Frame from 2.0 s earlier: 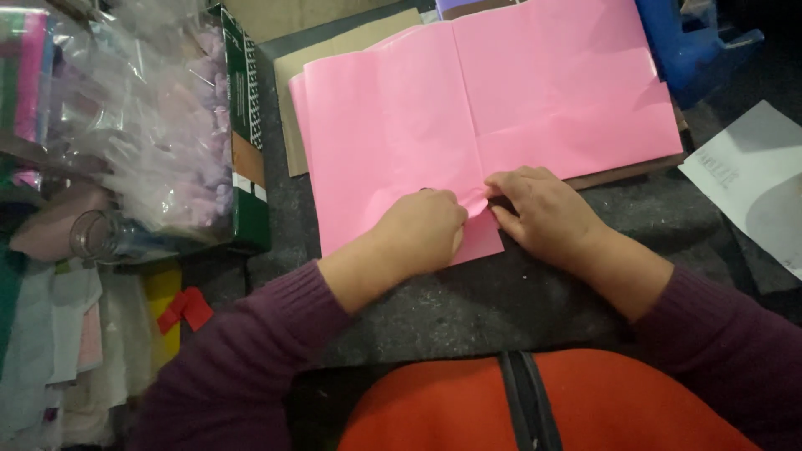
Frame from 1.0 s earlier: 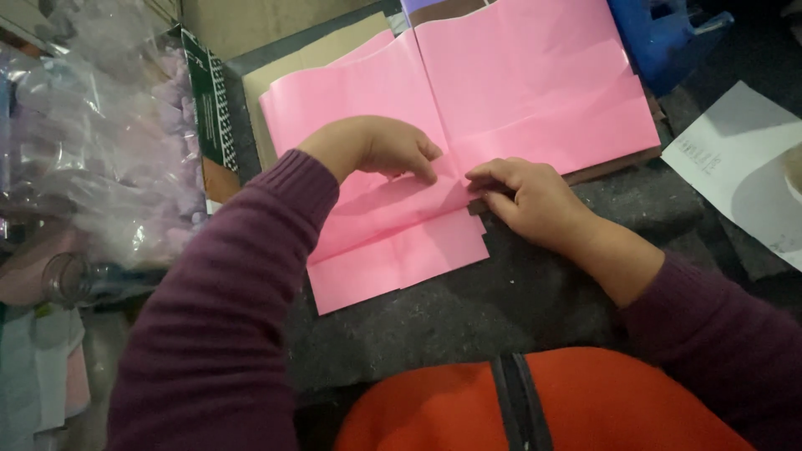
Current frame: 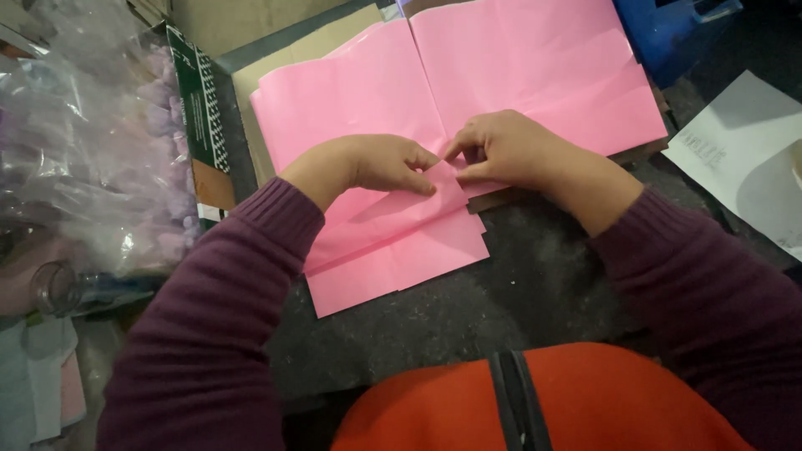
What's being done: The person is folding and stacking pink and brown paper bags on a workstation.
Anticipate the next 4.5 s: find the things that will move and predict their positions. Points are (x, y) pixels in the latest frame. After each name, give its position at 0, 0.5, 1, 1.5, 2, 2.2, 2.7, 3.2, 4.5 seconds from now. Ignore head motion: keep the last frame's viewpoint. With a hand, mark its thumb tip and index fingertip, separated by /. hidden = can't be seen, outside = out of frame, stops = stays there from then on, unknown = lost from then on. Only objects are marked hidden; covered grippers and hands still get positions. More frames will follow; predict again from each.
pink paper bag with folded bottom: (360, 125) (365, 119) (373, 109) (366, 108) (368, 107) (367, 106) (368, 106) (366, 105) (363, 111)
left hand: (431, 193)/(440, 188) (430, 186)/(436, 182) (426, 171)/(422, 164) (427, 175)/(422, 167) (429, 171)/(421, 163) (428, 168)/(422, 160) (428, 168)/(418, 160) (426, 170)/(413, 156) (431, 157)/(424, 132)
right hand: (461, 179)/(445, 159) (467, 187)/(451, 157) (469, 191)/(451, 159) (461, 189)/(454, 159) (465, 195)/(456, 155) (465, 194)/(457, 155) (465, 197)/(456, 157) (464, 198)/(460, 140) (466, 199)/(449, 148)

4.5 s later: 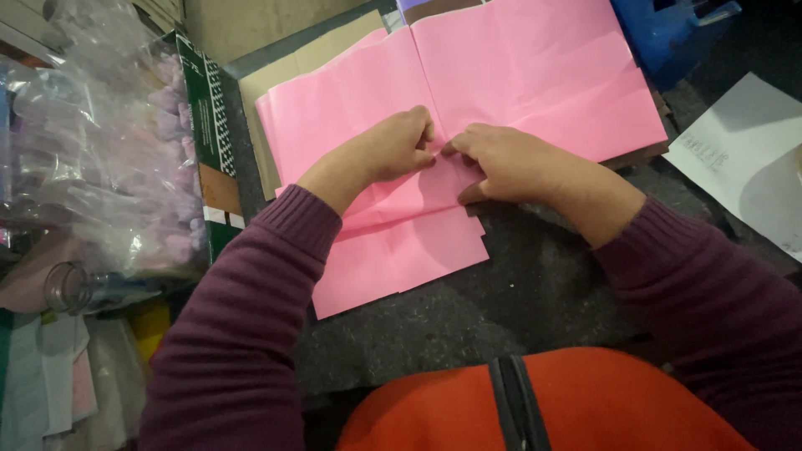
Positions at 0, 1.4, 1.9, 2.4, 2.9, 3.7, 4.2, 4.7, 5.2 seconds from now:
pink paper bag with folded bottom: (363, 119) (353, 143) (353, 154) (346, 159) (349, 162) (341, 163) (346, 155) stops
left hand: (431, 163)/(423, 139) (445, 290)/(405, 202) (440, 293)/(399, 211) (429, 295)/(391, 217) (324, 253)/(302, 214) (380, 265)/(348, 213) (393, 285)/(341, 223) (370, 250)/(335, 216) (365, 253)/(314, 212)
right hand: (465, 204)/(448, 154) (464, 200)/(447, 153) (467, 184)/(457, 150) (407, 289)/(385, 206) (400, 296)/(386, 210) (399, 291)/(387, 208) (399, 292)/(390, 206) (397, 268)/(403, 188) (408, 232)/(418, 190)

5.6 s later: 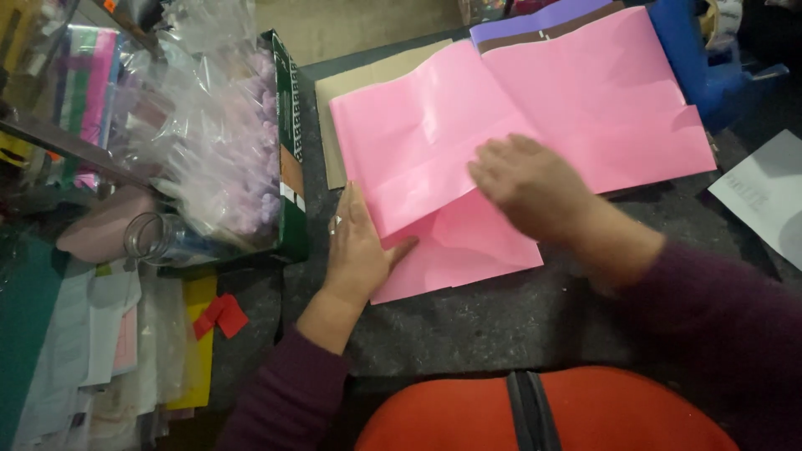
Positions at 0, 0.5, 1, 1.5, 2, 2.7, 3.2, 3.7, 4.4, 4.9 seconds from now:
pink paper bag with folded bottom: (441, 138) (589, 105) (588, 101) (588, 101) (588, 101) (588, 101) (584, 109) (546, 144) hidden hidden
pink paper bag: (457, 244) (457, 244) (457, 244) (425, 169) (411, 155) (398, 130) (410, 148) (418, 149) (453, 168) (486, 186)
left hand: (420, 240)/(352, 180) (415, 242)/(360, 183) (405, 233)/(358, 181) (370, 206)/(337, 174) (356, 207)/(348, 177) (339, 199)/(327, 172) (330, 192)/(334, 168) (342, 192)/(342, 166) (383, 211)/(380, 180) (397, 236)/(390, 208)
right hand: (489, 180)/(476, 161) (630, 187)/(613, 157) (538, 249)/(518, 225) (545, 249)/(518, 230) (543, 241)/(521, 217) (564, 199)/(556, 164) (549, 196)/(552, 150) (472, 243)/(463, 235) (582, 239)/(550, 193) (588, 245)/(565, 235)

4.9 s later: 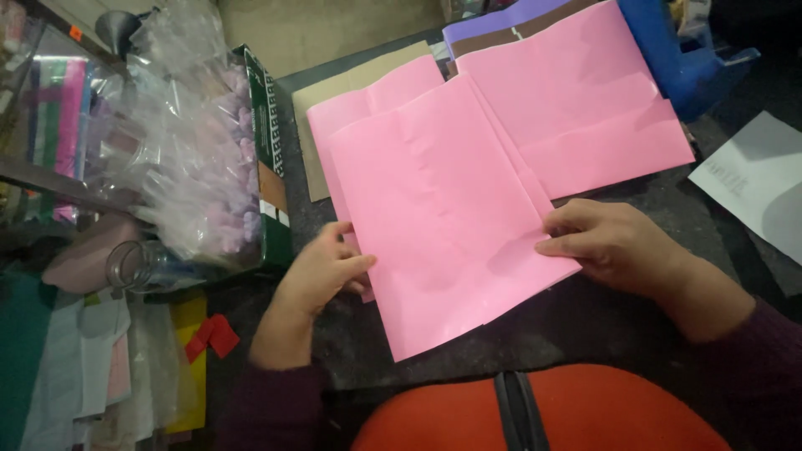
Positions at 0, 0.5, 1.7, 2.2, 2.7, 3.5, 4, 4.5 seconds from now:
pink paper bag: (445, 213) (456, 217) (463, 222) (463, 224) (463, 224) (461, 223) (459, 223) (447, 199)
left hand: (375, 258)/(368, 228) (465, 114)/(441, 75) (458, 89)/(452, 92) (455, 95)/(448, 99) stops
right hand: (563, 255)/(540, 247) (574, 252)/(548, 246) (566, 258)/(549, 246) (565, 254)/(548, 244) (563, 248)/(551, 234) (560, 249)/(548, 232) (560, 246)/(550, 234) (546, 231)/(554, 227)

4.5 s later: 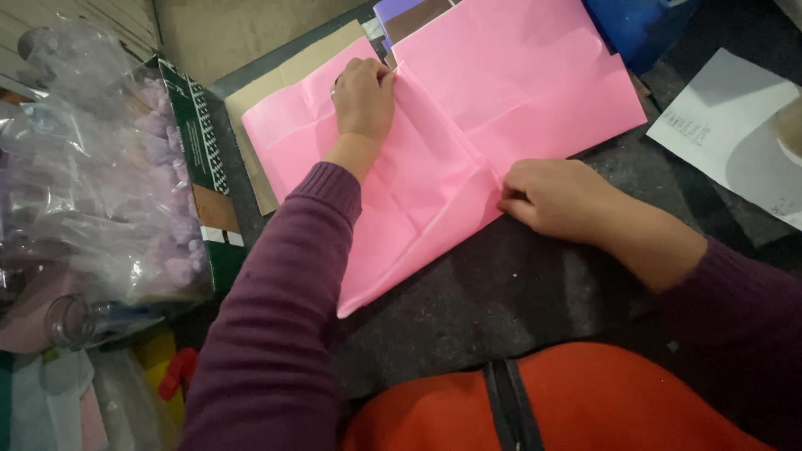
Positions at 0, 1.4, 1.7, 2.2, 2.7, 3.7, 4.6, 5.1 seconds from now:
pink paper bag: (401, 188) (378, 181) (380, 179) (381, 173) (387, 175) (380, 172) stops
left hand: (391, 75)/(387, 78) (464, 183)/(448, 176) (464, 180)/(449, 176) (464, 176)/(446, 176) (467, 177)/(450, 178) (471, 176)/(451, 177) (462, 175)/(451, 174) (459, 176)/(450, 174)
right hand: (504, 208)/(512, 202) (502, 210)/(513, 204) (502, 211)/(511, 203) (517, 187)/(524, 182) (532, 244)/(507, 222) (489, 213)/(481, 173) (496, 204)/(490, 196) (498, 217)/(473, 188)

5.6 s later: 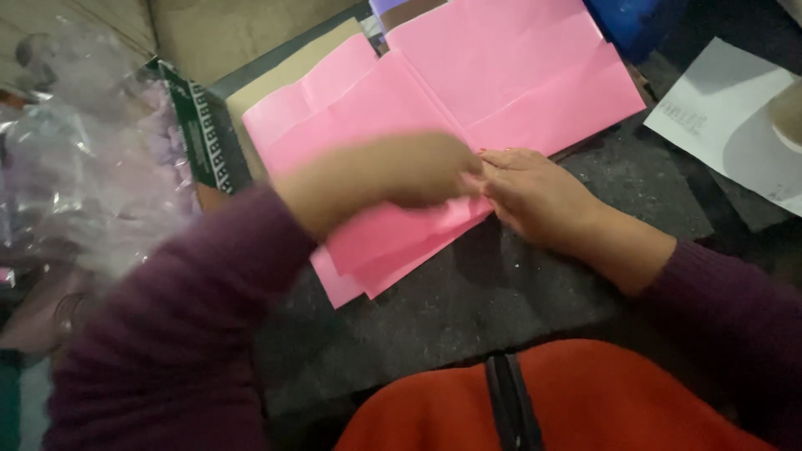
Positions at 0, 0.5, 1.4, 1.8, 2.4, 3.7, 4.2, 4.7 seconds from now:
pink paper bag: (373, 157) (372, 171) (375, 177) (368, 186) (366, 178) stops
left hand: (477, 192)/(460, 188) (513, 274)/(474, 204) (354, 288)/(331, 273) (471, 286)/(466, 236) (500, 294)/(434, 225) (382, 288)/(357, 247) (346, 295)/(329, 276) (438, 329)/(402, 275)
right hand: (492, 202)/(464, 180) (492, 198)/(470, 170) (486, 206)/(472, 178) (481, 208)/(467, 175) (484, 204)/(465, 182) (433, 293)/(399, 212) (435, 296)/(396, 214) (436, 291)/(401, 209)

